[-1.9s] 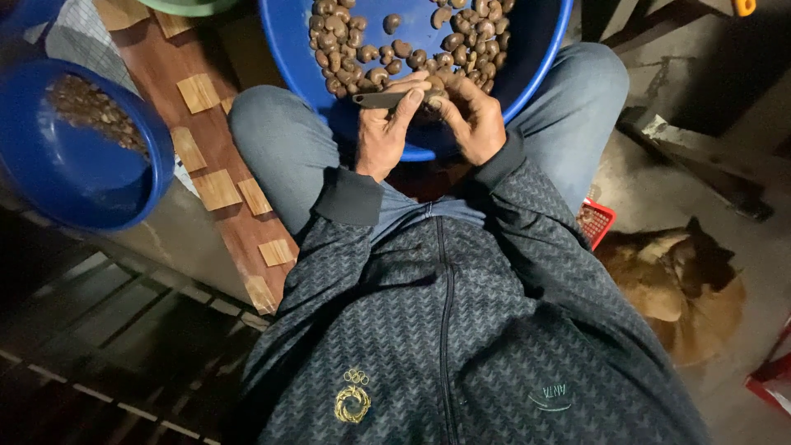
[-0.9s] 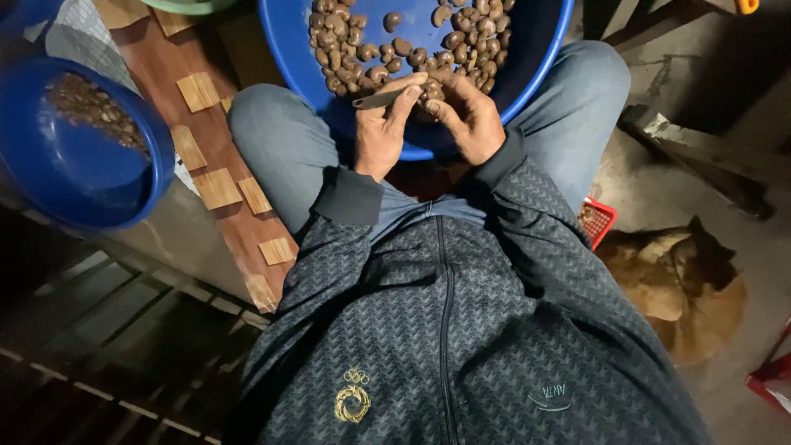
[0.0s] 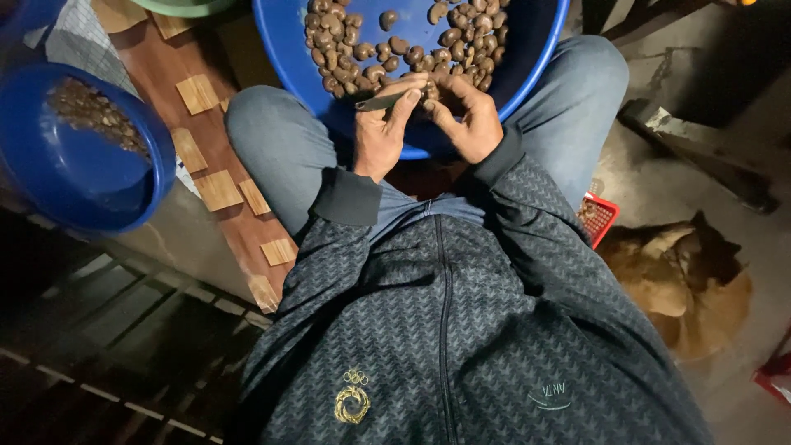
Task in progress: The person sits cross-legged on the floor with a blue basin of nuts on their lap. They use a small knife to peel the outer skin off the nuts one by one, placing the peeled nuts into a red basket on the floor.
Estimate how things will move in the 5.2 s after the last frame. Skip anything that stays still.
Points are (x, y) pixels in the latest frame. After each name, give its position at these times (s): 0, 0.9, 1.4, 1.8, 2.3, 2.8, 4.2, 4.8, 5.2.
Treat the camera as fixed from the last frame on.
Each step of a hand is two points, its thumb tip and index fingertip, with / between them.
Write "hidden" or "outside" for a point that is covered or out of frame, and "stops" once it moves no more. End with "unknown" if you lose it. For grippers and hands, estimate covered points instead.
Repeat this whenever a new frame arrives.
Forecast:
small flat metal knife: (388, 99) (385, 99) (384, 97) (385, 99) (379, 97) (361, 93) (347, 93) (364, 97) (378, 100)
brown cashew nut: (431, 94) (435, 81) (435, 79) (439, 79) (436, 84) (657, 80) hidden hidden hidden
left hand: (416, 100)/(422, 85) (412, 96)/(420, 82) (413, 96)/(422, 81) (415, 98)/(423, 81) (409, 94)/(419, 77) (387, 92)/(393, 73) (371, 88)/(375, 78) (392, 90)/(396, 70) (403, 96)/(406, 77)
right hand: (431, 108)/(431, 78) (443, 96)/(428, 78) (440, 97)/(430, 68) (450, 90)/(434, 68) (449, 93)/(426, 75) (660, 95)/(677, 57) (431, 106)/(435, 75) (435, 74)/(427, 71) (428, 90)/(414, 69)

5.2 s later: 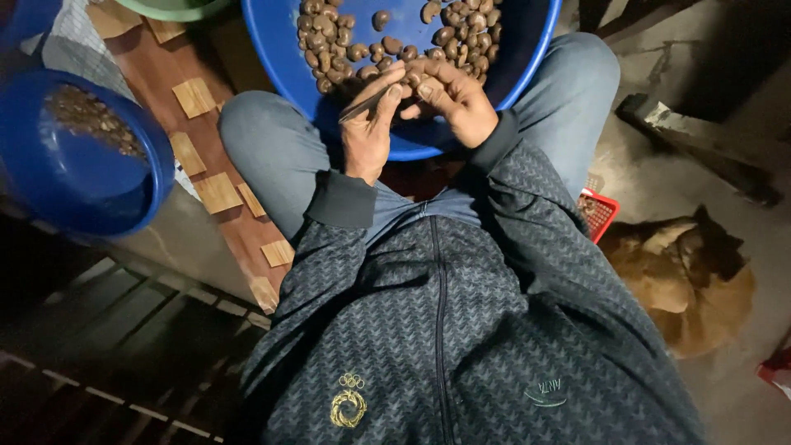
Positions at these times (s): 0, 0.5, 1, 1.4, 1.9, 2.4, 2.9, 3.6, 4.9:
right hand: (423, 89)/(408, 67) (418, 99)/(414, 68) (412, 109)/(416, 76) (409, 108)/(417, 76) (415, 102)/(418, 73) (412, 105)/(415, 76) (414, 104)/(413, 74) (418, 104)/(413, 63) (419, 96)/(410, 67)

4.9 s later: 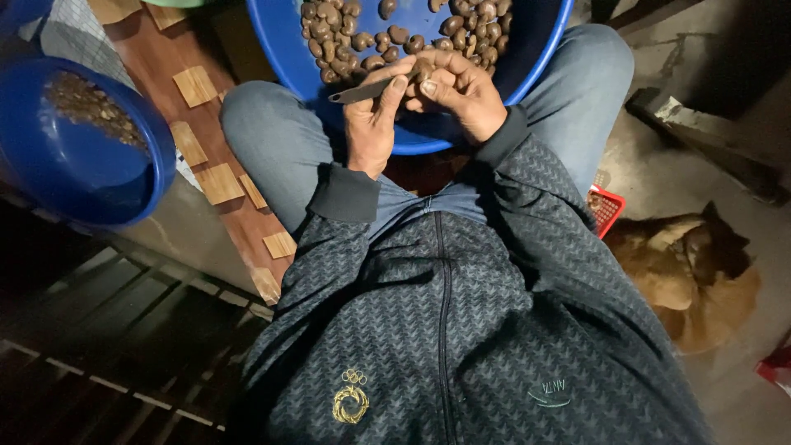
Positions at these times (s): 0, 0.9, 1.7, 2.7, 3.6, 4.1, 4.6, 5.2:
right hand: (427, 87)/(418, 57) (419, 94)/(415, 66) (419, 90)/(414, 70) (418, 91)/(411, 70) (417, 90)/(413, 70) (417, 89)/(413, 73) stops

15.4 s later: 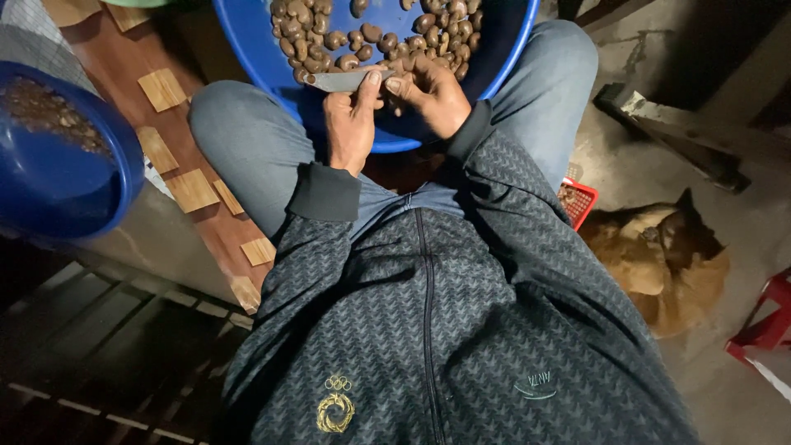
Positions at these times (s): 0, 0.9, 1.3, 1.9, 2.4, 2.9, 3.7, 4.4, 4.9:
small flat metal knife: (346, 80) (340, 82) (340, 82) (344, 83) (354, 86) (345, 83) (337, 84) (326, 84) (319, 85)
left hand: (375, 77)/(384, 71) (369, 79)/(380, 71) (371, 80)/(382, 70) (373, 80)/(381, 77) (384, 87)/(388, 76) (371, 79)/(373, 70) (365, 80)/(373, 69) (360, 84)/(359, 70) (339, 74)/(345, 56)
right hand: (393, 86)/(392, 79) (394, 87)/(390, 69) (392, 92)/(394, 65) (390, 95)/(395, 69) (390, 95)/(394, 67) (394, 103)/(404, 61) (603, 174)/(605, 173) (600, 62)/(617, 37) (395, 70)/(390, 36)

